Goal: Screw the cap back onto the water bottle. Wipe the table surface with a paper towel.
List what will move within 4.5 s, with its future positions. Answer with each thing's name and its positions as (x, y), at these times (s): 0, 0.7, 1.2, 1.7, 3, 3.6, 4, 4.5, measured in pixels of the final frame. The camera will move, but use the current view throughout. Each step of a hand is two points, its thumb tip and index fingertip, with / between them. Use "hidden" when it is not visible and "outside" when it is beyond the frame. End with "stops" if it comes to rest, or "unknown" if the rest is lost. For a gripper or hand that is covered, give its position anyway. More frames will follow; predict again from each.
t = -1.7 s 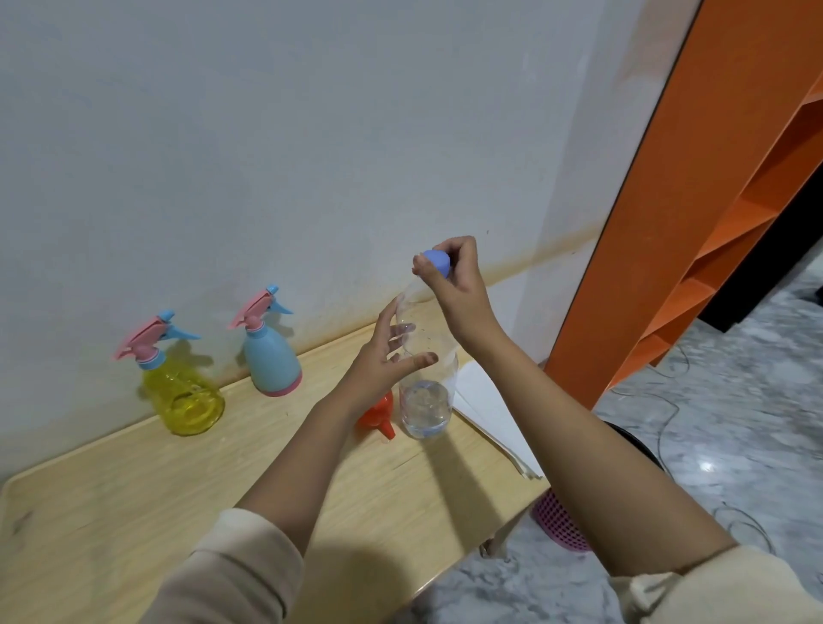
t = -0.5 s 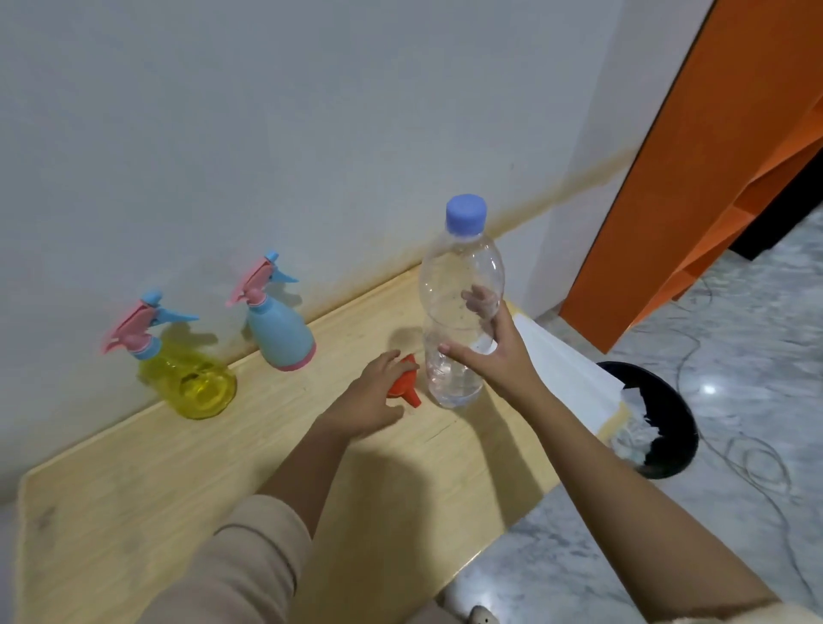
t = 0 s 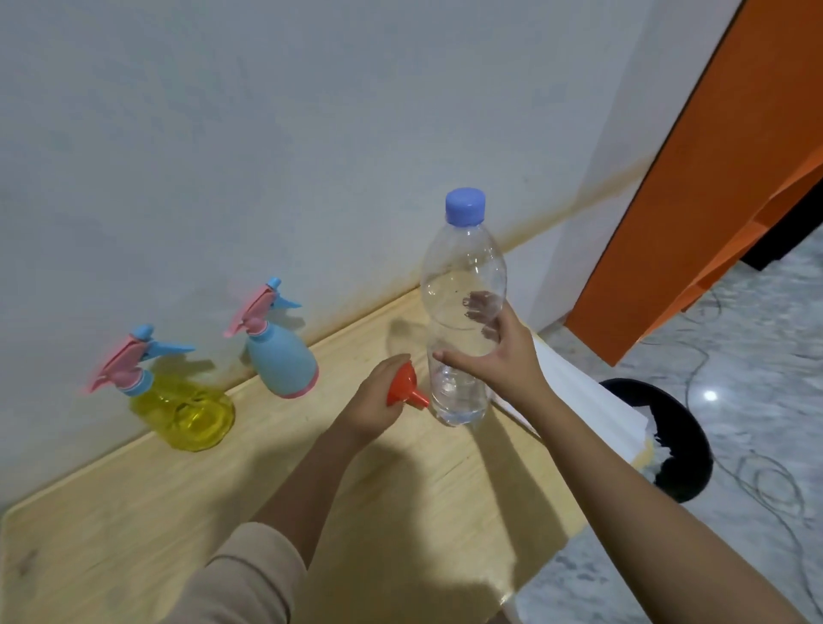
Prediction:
clear plastic water bottle: (463, 315) (397, 232) stops
blue bottle cap: (465, 206) (392, 141) (388, 137) (391, 141) (391, 141) (391, 141) (391, 141) hidden
red plastic funnel: (405, 386) (353, 336) (362, 338) stops
white paper towel sheet: (589, 401) (589, 401) (589, 401) (589, 401) (580, 441) (481, 416) (397, 475) (400, 454)
left hand: (399, 398)/(405, 353) (377, 345)/(343, 324) (379, 343)/(337, 331) (373, 369)/(352, 361) (378, 555)/(342, 534) (343, 555)/(313, 546) (340, 552)/(309, 540) (339, 552)/(309, 539)
right hand: (433, 353)/(464, 295) (381, 269)/(404, 227) (382, 274)/(402, 224) (445, 289)/(448, 271) (560, 372)/(551, 373) (432, 376)/(424, 384) (367, 430)/(373, 445) (387, 421)/(385, 389)

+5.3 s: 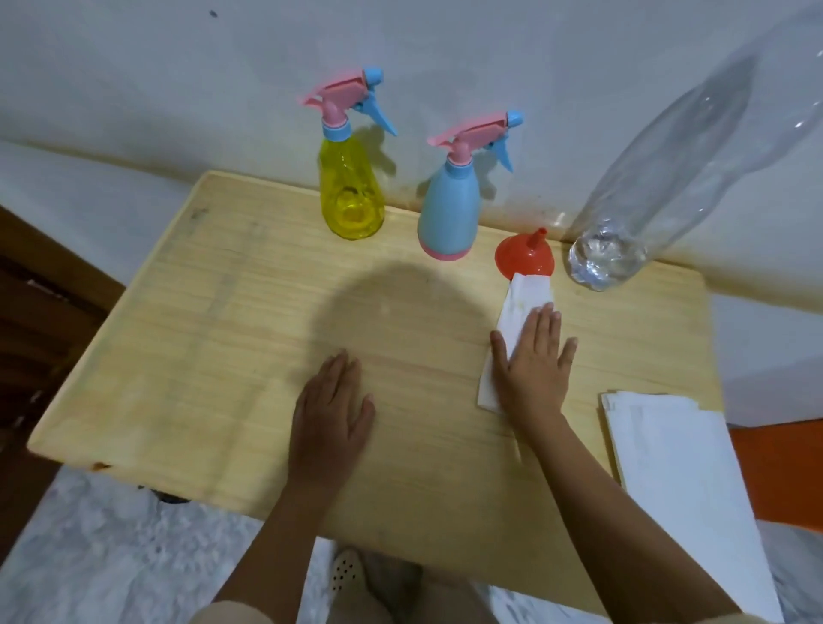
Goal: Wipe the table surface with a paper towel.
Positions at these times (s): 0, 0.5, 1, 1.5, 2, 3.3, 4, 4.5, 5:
white paper towel sheet: (514, 337) (465, 306) (338, 252) (262, 220) (210, 220) (119, 267) (133, 322) (199, 355) (288, 364)
left hand: (369, 398)/(357, 365) (235, 368)/(207, 340) (173, 352)/(144, 313) (177, 350)/(145, 312) (165, 349)/(129, 321) (146, 361)/(110, 347) (145, 367)/(108, 352) (148, 371)/(112, 358) (213, 367)/(182, 346)
right hand: (496, 331)/(537, 305) (438, 315)/(489, 296) (312, 280)/(363, 261) (240, 258)/(291, 232) (204, 274)/(238, 231) (138, 322)/(144, 275) (183, 336)/(167, 324) (243, 374)/(228, 362) (324, 399)/(309, 372)

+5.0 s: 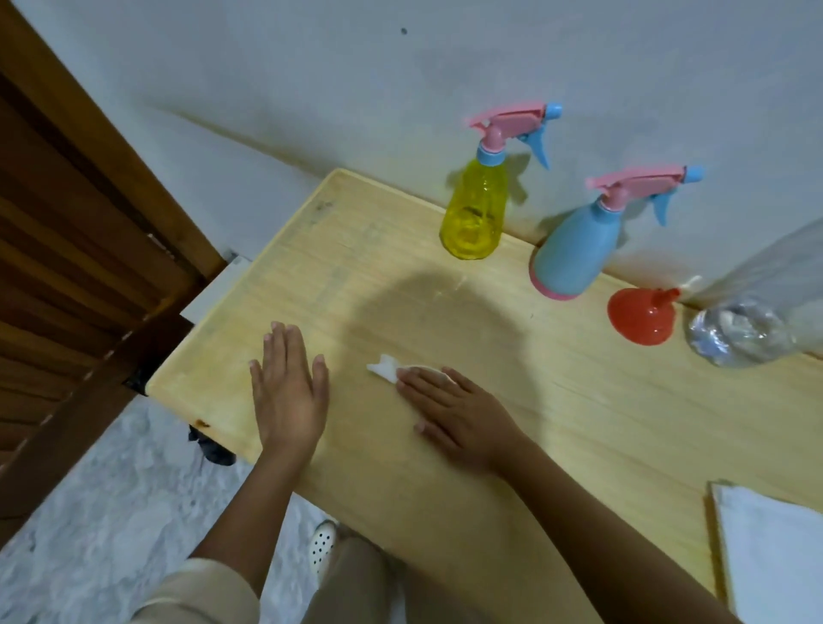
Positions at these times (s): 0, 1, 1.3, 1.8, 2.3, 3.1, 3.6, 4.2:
white paper towel sheet: (390, 371) (545, 431) (335, 309) (447, 446) (518, 542) (482, 572) (471, 606) outside
left hand: (316, 355)/(291, 329) (255, 387)/(262, 339) (202, 362)/(211, 329) (224, 393)/(232, 356) (248, 399)/(237, 356) (274, 430)/(246, 388) (362, 519)/(339, 465) outside
right hand: (415, 413)/(400, 381) (487, 426)/(543, 439) (280, 333)/(344, 312) (387, 480)/(449, 438) (462, 549)/(536, 536) (460, 572)/(535, 512) (486, 618)/(482, 584) outside

